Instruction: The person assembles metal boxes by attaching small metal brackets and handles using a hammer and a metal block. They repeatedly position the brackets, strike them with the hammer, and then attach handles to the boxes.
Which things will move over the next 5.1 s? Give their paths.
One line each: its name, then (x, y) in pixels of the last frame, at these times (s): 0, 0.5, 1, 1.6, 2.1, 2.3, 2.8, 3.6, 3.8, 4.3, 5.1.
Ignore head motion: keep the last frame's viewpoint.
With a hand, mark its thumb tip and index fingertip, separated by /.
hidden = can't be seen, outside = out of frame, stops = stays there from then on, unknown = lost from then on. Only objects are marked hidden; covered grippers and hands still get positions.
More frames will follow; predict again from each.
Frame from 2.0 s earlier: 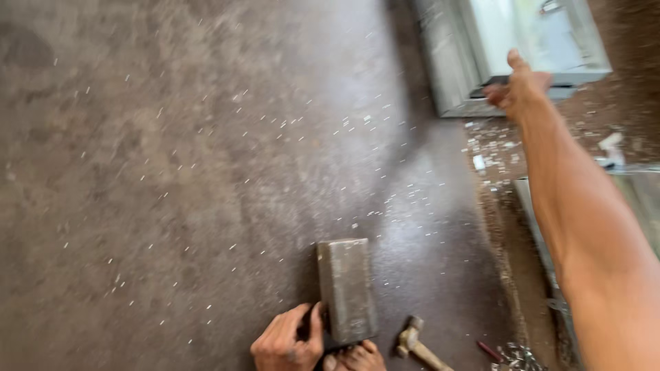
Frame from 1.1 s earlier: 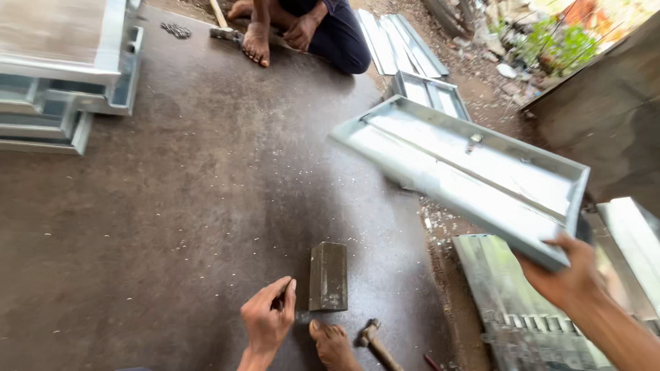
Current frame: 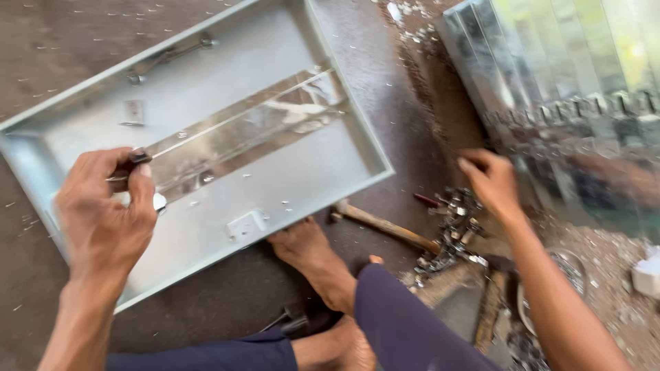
shallow galvanized metal box lid: (201, 149) (201, 149) (201, 149) (201, 149) (201, 149) (201, 149) (163, 80) (139, 72) (128, 74) (223, 146) (233, 159)
curved metal handle: (142, 180) (108, 150) (218, 300) (202, 349) (225, 346) (264, 308) (170, 173) (174, 86) (181, 78) hidden hidden
left hand: (139, 164)/(136, 155) (131, 133)/(128, 141) (238, 297)/(221, 267) (279, 311)/(262, 304) (275, 321)/(260, 306) (233, 282)/(212, 252) (137, 121)/(60, 52) (89, 31)/outside (100, 23)/outside (217, 230)/(214, 214) (236, 273)/(279, 228)
right hand: (460, 160)/(463, 150) (466, 214)/(467, 203) (450, 194)/(455, 193) (284, 278)/(270, 271) (295, 282)/(285, 273) (334, 254)/(328, 241) (245, 129)/(246, 123) (213, 69)/(224, 59) (205, 59)/(209, 37) (317, 162)/(316, 161) (313, 225)/(301, 212)

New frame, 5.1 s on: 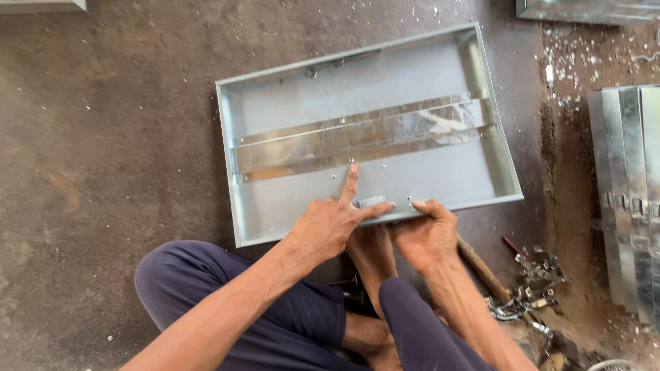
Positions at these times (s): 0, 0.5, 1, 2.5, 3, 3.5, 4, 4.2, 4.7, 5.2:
shallow galvanized metal box lid: (366, 136) (356, 139) (351, 142) (378, 84) (368, 55) (386, 38) (400, 37) (399, 40) (397, 40) (351, 53)
wooden-handled hammer: (480, 266) (479, 268) (449, 217) (489, 292) stops
curved metal handle: hidden hidden hidden (423, 81) (423, 81) (411, 58) (413, 57) stops
left hand: (339, 222)/(394, 200) (342, 234)/(392, 206) (337, 233)/(391, 208) (351, 107)/(399, 49) (374, 24)/outside (376, 12)/outside (386, 20)/outside (382, 30)/outside (393, 24)/outside (353, 32)/outside
right hand: (423, 210)/(412, 197) (501, 309)/(505, 309) (459, 262)/(455, 256) (530, 302)/(528, 302) (528, 226)/(527, 224) (365, 98)/(374, 86) (360, 85)/(371, 78) (367, 82)/(378, 76) (368, 107)/(370, 97) (435, 229)/(439, 207)

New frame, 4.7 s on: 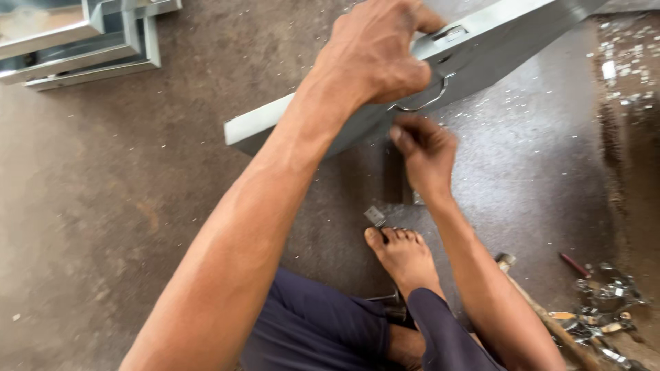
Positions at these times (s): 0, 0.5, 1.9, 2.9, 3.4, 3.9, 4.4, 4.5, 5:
shallow galvanized metal box lid: (418, 72) (391, 88) (391, 84) (404, 76) (403, 71) (446, 168) (464, 158) (466, 156) (455, 167)
curved metal handle: (428, 101) (428, 101) (428, 101) (418, 91) (419, 90) hidden hidden hidden hidden
left hand: (406, 68)/(441, 29) (372, 75)/(410, 18) (367, 93)/(354, 51) (371, 88)/(380, 51) (373, 97)/(389, 48) (423, 248)/(452, 215) (410, 250)/(452, 217) (405, 249)/(450, 214) (398, 236)/(448, 213)
right hand: (394, 135)/(395, 126) (473, 247)/(476, 225) (621, 265)/(626, 270) (379, 109)/(374, 105) (377, 108)/(383, 104) (474, 229)/(462, 222) (457, 238)/(452, 219) (456, 233)/(453, 218) (451, 237)/(435, 223)

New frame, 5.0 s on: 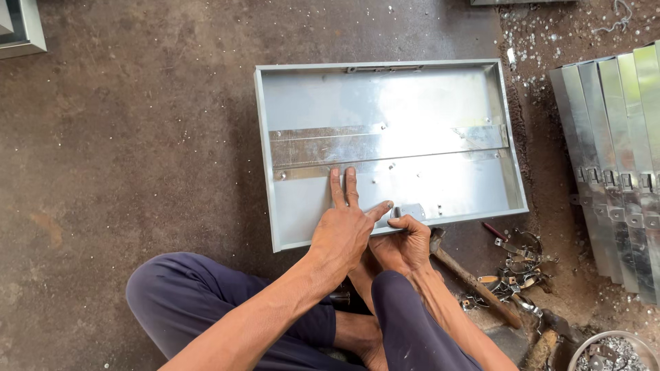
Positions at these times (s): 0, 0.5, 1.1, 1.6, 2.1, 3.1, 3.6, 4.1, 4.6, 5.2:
shallow galvanized metal box lid: (390, 149) (393, 130) (397, 133) (403, 136) (402, 103) (326, 93) stops
wooden-handled hammer: (474, 282) (468, 284) (411, 207) (585, 291) (463, 290) (453, 246) stops
small square metal bracket: (314, 207) (314, 207) (314, 207) (314, 207) (314, 207) (314, 207) (314, 207) (315, 216) (351, 222) (367, 200)
left hand: (340, 223)/(387, 197) (355, 210)/(393, 177) (347, 213)/(388, 183) (351, 206)/(396, 182) (341, 181)/(377, 149) (307, 216)/(329, 195) (291, 206)/(294, 181) (310, 216)/(322, 205) (346, 222)/(345, 209) (355, 220)/(368, 200)
right hand: (391, 219)/(377, 207) (490, 304)/(494, 299) (434, 243)/(441, 267) (467, 258)/(476, 260) (477, 323)/(483, 316) (442, 223)/(444, 212) (524, 252)/(528, 254) (534, 255)/(537, 261) (375, 238)/(373, 227) (405, 214)/(404, 206)

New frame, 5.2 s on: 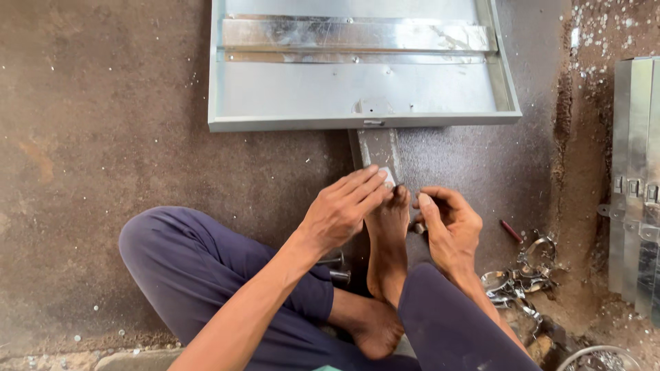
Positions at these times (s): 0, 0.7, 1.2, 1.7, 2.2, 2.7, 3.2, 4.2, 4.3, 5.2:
wooden-handled hammer: (421, 228) (421, 228) (421, 228) (456, 260) (441, 233) (447, 219) (441, 205) (441, 205) (441, 205) (459, 229)
small square metal bracket: (386, 177) (381, 180) (386, 188) (385, 187) (384, 187) (382, 180) (283, 221) (387, 179) stops
left hand: (370, 197)/(387, 178) (373, 198)/(372, 170) (381, 201)/(379, 175) (380, 198)/(379, 175) (376, 199)/(377, 175) (381, 192)/(383, 170) (286, 232)/(274, 213) (385, 194)/(382, 169) stops
right hand: (423, 198)/(423, 189) (399, 183)/(418, 153) (453, 258)/(470, 237) (471, 303)/(487, 286) (451, 276)/(454, 252) (458, 246)/(468, 232) (314, 162)/(307, 155) (448, 225)/(463, 204) (447, 244)/(466, 221) (470, 268)/(465, 256)

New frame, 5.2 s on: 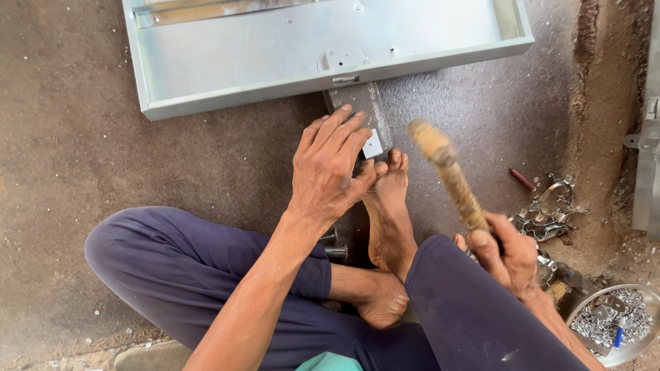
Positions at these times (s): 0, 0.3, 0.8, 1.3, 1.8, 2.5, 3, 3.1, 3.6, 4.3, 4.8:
shallow galvanized metal box lid: (325, 21) (325, 21) (325, 21) (325, 21) (325, 21) outside (251, 58) (251, 56) (265, 57) (241, 70) (263, 70)
wooden-handled hammer: (461, 191) (440, 195) (430, 199) (437, 189) (468, 180) (464, 184) (464, 184) (464, 184) (464, 184) (499, 215) (424, 186)
left hand: (369, 157)/(366, 133) (377, 158)/(366, 131) (365, 159)/(365, 133) (367, 161)/(365, 135) (350, 158)/(325, 120) (314, 87)/(305, 80) (303, 175)/(290, 154) (307, 169)/(296, 146) (322, 174)/(318, 149) (328, 165)/(328, 148) (323, 167)/(320, 155)
right hand: (476, 231)/(470, 217) (466, 234)/(457, 223) (461, 239)/(451, 225) (462, 232)/(457, 227) (483, 218)/(488, 206) (519, 22)/(504, 35) (484, 111)/(479, 87) (485, 107)/(479, 86) (480, 115)/(476, 91) (503, 246)/(517, 230) (453, 231)/(450, 237)

